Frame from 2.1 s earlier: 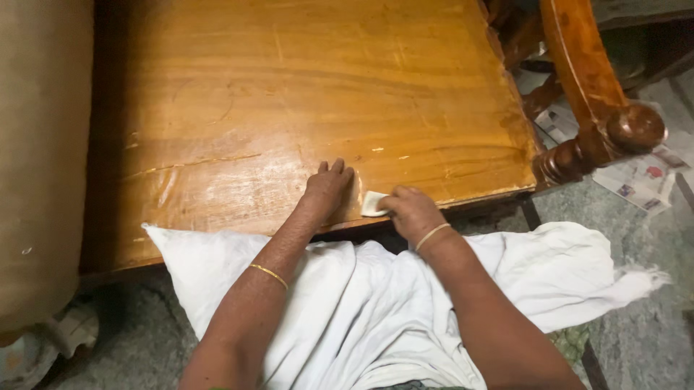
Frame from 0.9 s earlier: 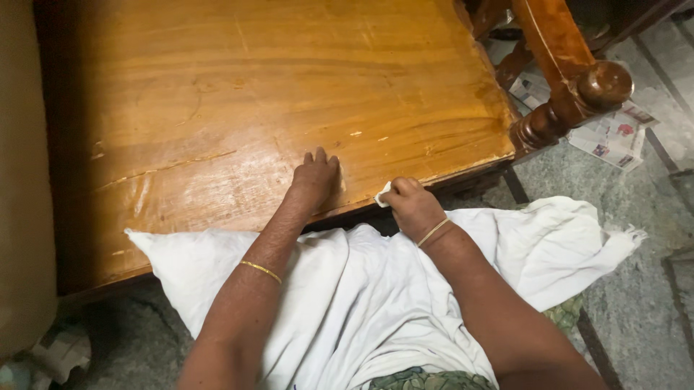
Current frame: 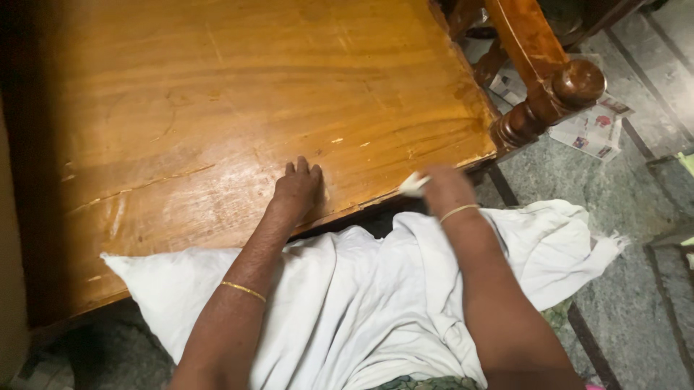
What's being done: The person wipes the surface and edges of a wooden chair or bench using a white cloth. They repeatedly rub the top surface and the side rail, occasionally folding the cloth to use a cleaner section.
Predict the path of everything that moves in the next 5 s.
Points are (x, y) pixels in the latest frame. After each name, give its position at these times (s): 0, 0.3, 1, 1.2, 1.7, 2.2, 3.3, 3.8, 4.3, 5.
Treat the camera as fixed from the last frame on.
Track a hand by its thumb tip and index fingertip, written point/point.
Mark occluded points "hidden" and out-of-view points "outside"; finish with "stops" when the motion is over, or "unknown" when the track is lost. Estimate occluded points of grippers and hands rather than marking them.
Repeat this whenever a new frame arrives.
small folded white cloth: (413, 185) (459, 163) (350, 162) (332, 174) (347, 162) (409, 97) (442, 74) (306, 140) (311, 149) (295, 172)
left hand: (310, 188)/(313, 167) (309, 194)/(314, 166) (316, 194)/(314, 166) (315, 190)/(315, 165) (318, 189)/(316, 166) (311, 181)/(315, 160) (309, 178)/(315, 154) (297, 209)/(300, 159) (288, 195)/(289, 154) (280, 177)/(281, 152)
right hand: (430, 180)/(422, 176) (459, 172)/(456, 162) (362, 190)/(352, 171) (350, 194)/(335, 180) (363, 187)/(348, 174) (416, 112)/(410, 106) (440, 91)/(442, 85) (330, 159)/(314, 155) (330, 179)/(320, 170) (319, 196)/(299, 198)

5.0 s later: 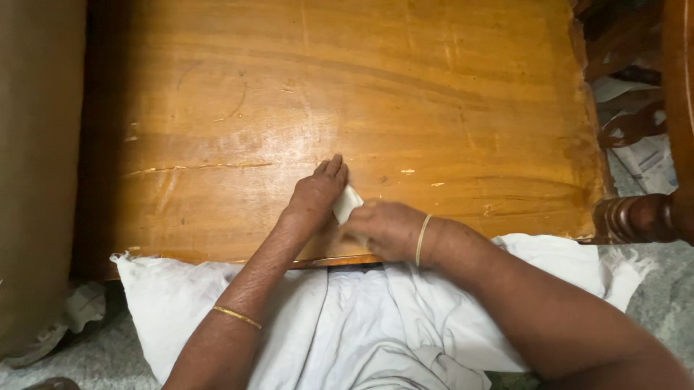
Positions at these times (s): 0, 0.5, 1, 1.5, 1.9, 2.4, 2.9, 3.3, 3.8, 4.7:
small folded white cloth: (348, 205) (406, 143) (422, 221) (413, 195) (378, 175) (393, 232) (226, 223) (362, 213) (300, 169) (372, 162)
left hand: (332, 189)/(341, 161) (325, 187)/(343, 160) (318, 189)/(342, 159) (377, 205)/(392, 173) (358, 190)/(359, 179) (372, 243)/(379, 231) (209, 235)/(211, 229) (350, 227)/(352, 217) (295, 174)/(288, 175) (366, 178)/(367, 167)
right hand: (367, 240)/(344, 235) (413, 177)/(399, 170) (436, 218)/(432, 219) (425, 177)/(419, 172) (443, 166)/(439, 161) (439, 177)/(433, 167) (429, 179)/(422, 167) (418, 186)/(411, 174) (425, 183)/(417, 169) (411, 182)/(400, 166)

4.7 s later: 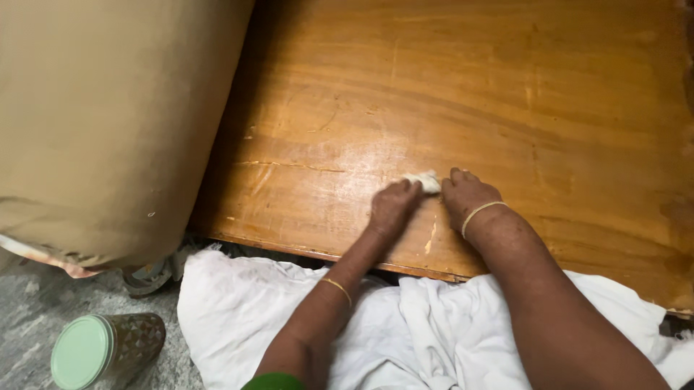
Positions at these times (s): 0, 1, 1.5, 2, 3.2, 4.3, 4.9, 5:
small folded white cloth: (423, 182) (377, 205) (220, 193) (346, 207) (467, 142) (456, 137) (433, 200) (444, 176)
left hand: (415, 196)/(417, 186) (373, 218)/(366, 213) (218, 203)/(215, 195) (340, 217)/(340, 211) (466, 150)/(460, 139) (453, 150)/(459, 140) (400, 171)/(397, 143) (399, 170)/(396, 142)
right hand: (456, 206)/(449, 190) (452, 200)/(450, 182) (450, 198)/(447, 181) (450, 199)/(446, 184) (452, 211)/(442, 198) (463, 195)/(453, 190) (451, 212)/(451, 215) (459, 195)/(456, 196)

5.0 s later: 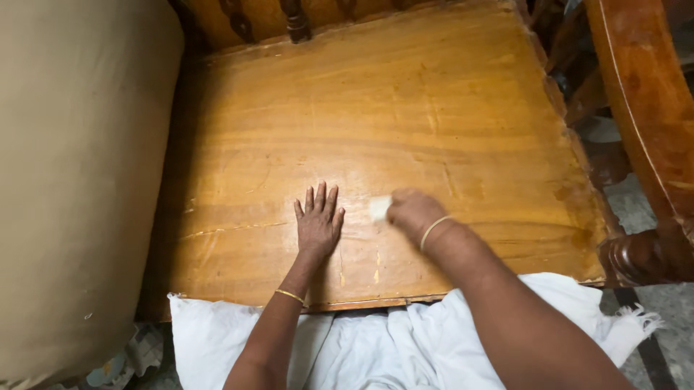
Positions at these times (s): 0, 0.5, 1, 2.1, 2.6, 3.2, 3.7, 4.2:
small folded white cloth: (381, 208) (375, 195) (441, 182) (348, 242) (364, 248) (377, 209) (372, 220) (350, 229)
right hand: (397, 222)/(394, 223) (383, 231)/(373, 219) (442, 208)/(439, 199) (370, 246)/(354, 243) (387, 248)/(377, 243) (386, 242)/(379, 233) (420, 198)/(418, 188) (375, 240)/(364, 235)

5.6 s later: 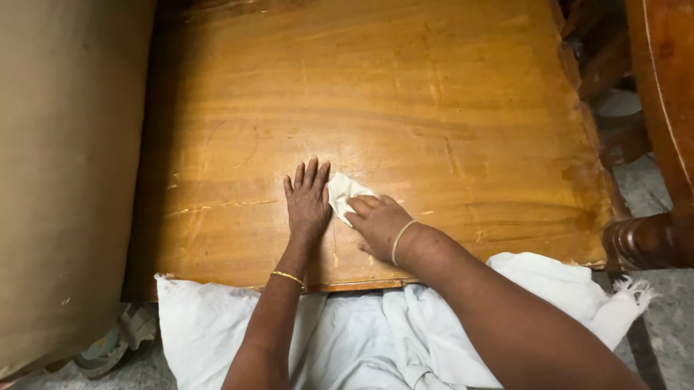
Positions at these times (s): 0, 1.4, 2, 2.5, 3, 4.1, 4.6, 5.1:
small folded white cloth: (348, 197) (421, 173) (419, 203) (403, 198) (399, 197) (436, 184) (430, 176) (404, 224)
right hand: (358, 246)/(344, 213) (442, 157)/(429, 148) (420, 204)/(428, 197) (427, 200)/(419, 195) (408, 224)/(411, 193) (449, 192)/(447, 177) (454, 180)/(448, 170) (426, 200)/(428, 198)

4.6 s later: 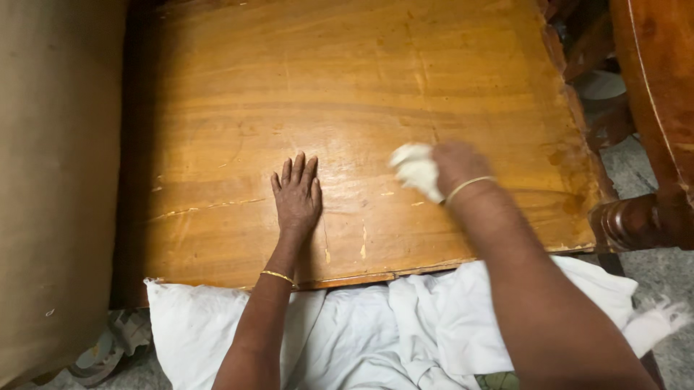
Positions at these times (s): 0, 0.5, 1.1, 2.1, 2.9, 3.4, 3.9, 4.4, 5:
small folded white cloth: (418, 170) (393, 219) (405, 166) (361, 177) (380, 211) (422, 153) (441, 143) (392, 182) (391, 232)
right hand: (441, 174)/(436, 163) (414, 195)/(417, 192) (423, 166)/(416, 160) (382, 210)/(354, 193) (390, 230)/(392, 231) (419, 187)/(418, 181) (446, 164)/(443, 162) (411, 186)/(400, 183) (410, 218)/(412, 222)

